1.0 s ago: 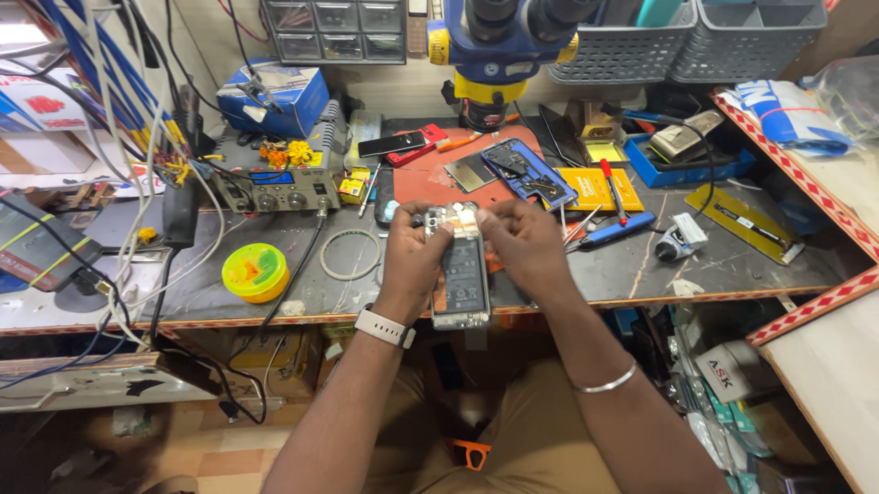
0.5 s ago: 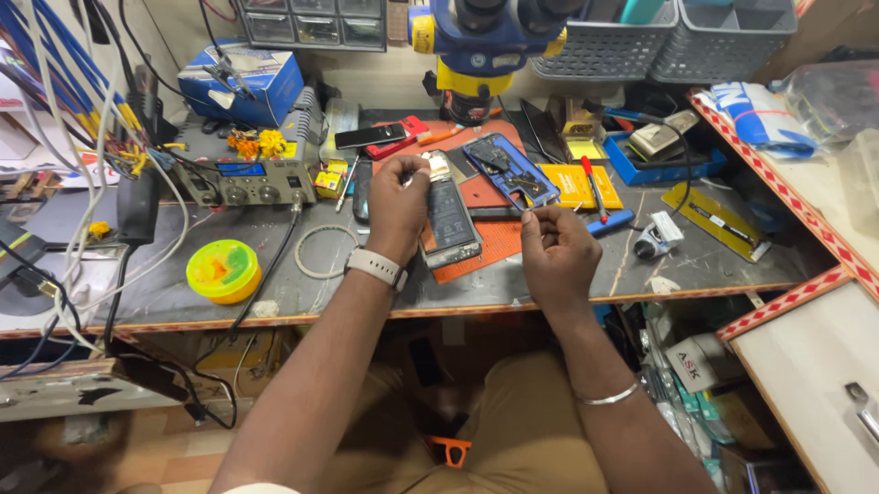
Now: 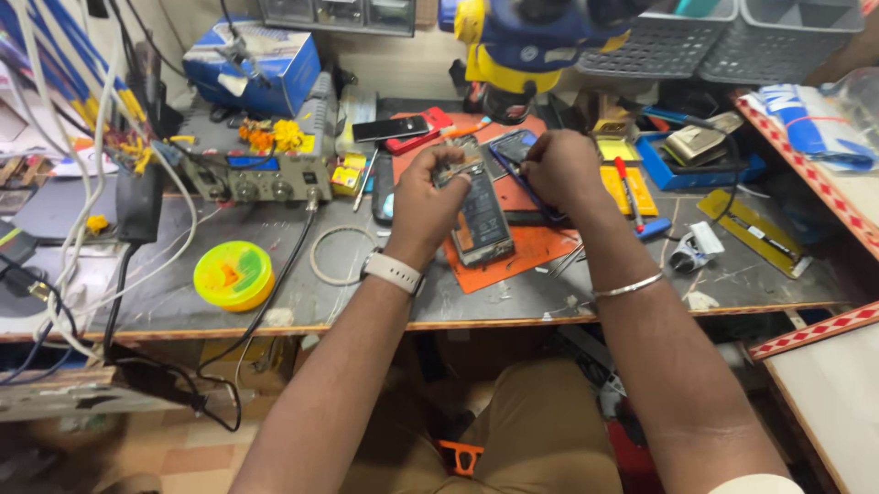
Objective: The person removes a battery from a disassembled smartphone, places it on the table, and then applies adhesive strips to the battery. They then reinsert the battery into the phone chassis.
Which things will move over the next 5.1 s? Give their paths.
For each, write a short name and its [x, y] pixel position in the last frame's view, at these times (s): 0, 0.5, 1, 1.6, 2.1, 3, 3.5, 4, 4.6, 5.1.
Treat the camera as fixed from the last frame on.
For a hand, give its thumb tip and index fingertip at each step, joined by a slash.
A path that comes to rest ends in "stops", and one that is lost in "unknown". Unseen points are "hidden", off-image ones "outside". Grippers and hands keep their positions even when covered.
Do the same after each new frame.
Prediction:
opened smartphone chassis with battery: [475, 203] [476, 198] [473, 202] [473, 202] [474, 197] [490, 184] [486, 187] [455, 202] [456, 205] [461, 207]
small black speaker module: [543, 167] [556, 176] [509, 247] [490, 252] [494, 247] [508, 239] [505, 241] [481, 253] stops
left hand: [464, 177]/[458, 157] [460, 180]/[458, 155] [457, 183]/[456, 154] [457, 183]/[454, 154] [448, 170]/[453, 147] [485, 239]/[482, 198] [485, 241]/[480, 198] [465, 254]/[441, 187] [466, 260]/[419, 170] [467, 262]/[431, 165]
right hand: [522, 165]/[532, 157] [541, 196]/[551, 182] [501, 242]/[506, 225] [482, 247]/[499, 233] [484, 243]/[502, 216] [524, 229]/[504, 219] [517, 231]/[498, 221] [494, 245]/[487, 226] [490, 249]/[484, 226] [518, 223]/[526, 212]

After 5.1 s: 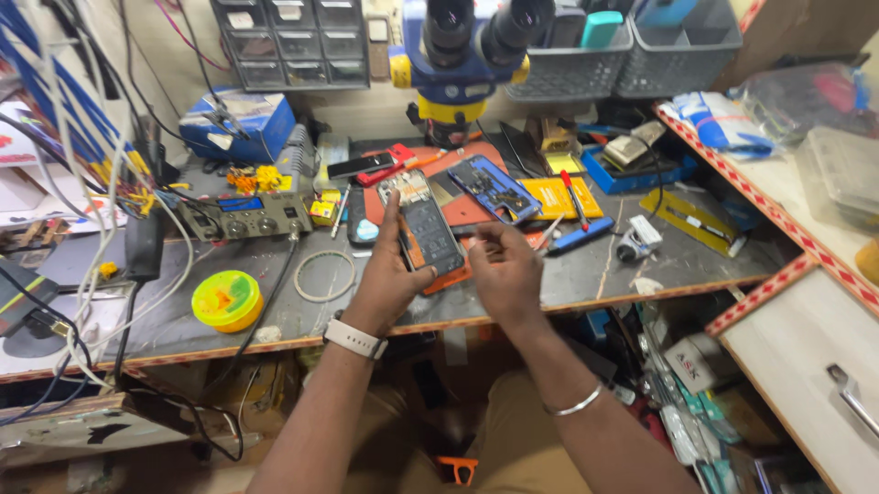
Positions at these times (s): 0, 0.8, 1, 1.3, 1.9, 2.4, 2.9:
opened smartphone chassis with battery: [423, 225] [424, 225] [424, 224] [423, 224] [414, 225] [426, 248] [423, 254]
black motherboard cover plate: [497, 193] [473, 163] [487, 199] [488, 255] [488, 239] [497, 234] [502, 234]
small black speaker module: [446, 265] [447, 266] [448, 265] [447, 265] [438, 266] [430, 299] [427, 303]
left hand: [434, 273]/[394, 191] [435, 272]/[378, 193] [434, 270]/[375, 193] [435, 269]/[372, 195] [423, 254]/[397, 219] [404, 226]/[413, 235] [403, 232]/[414, 231]
right hand: [474, 234]/[482, 224] [475, 163]/[487, 163] [491, 197]/[503, 185] [494, 254]/[496, 242] [495, 255]/[497, 231] [505, 251]/[506, 231] [511, 250]/[513, 233]

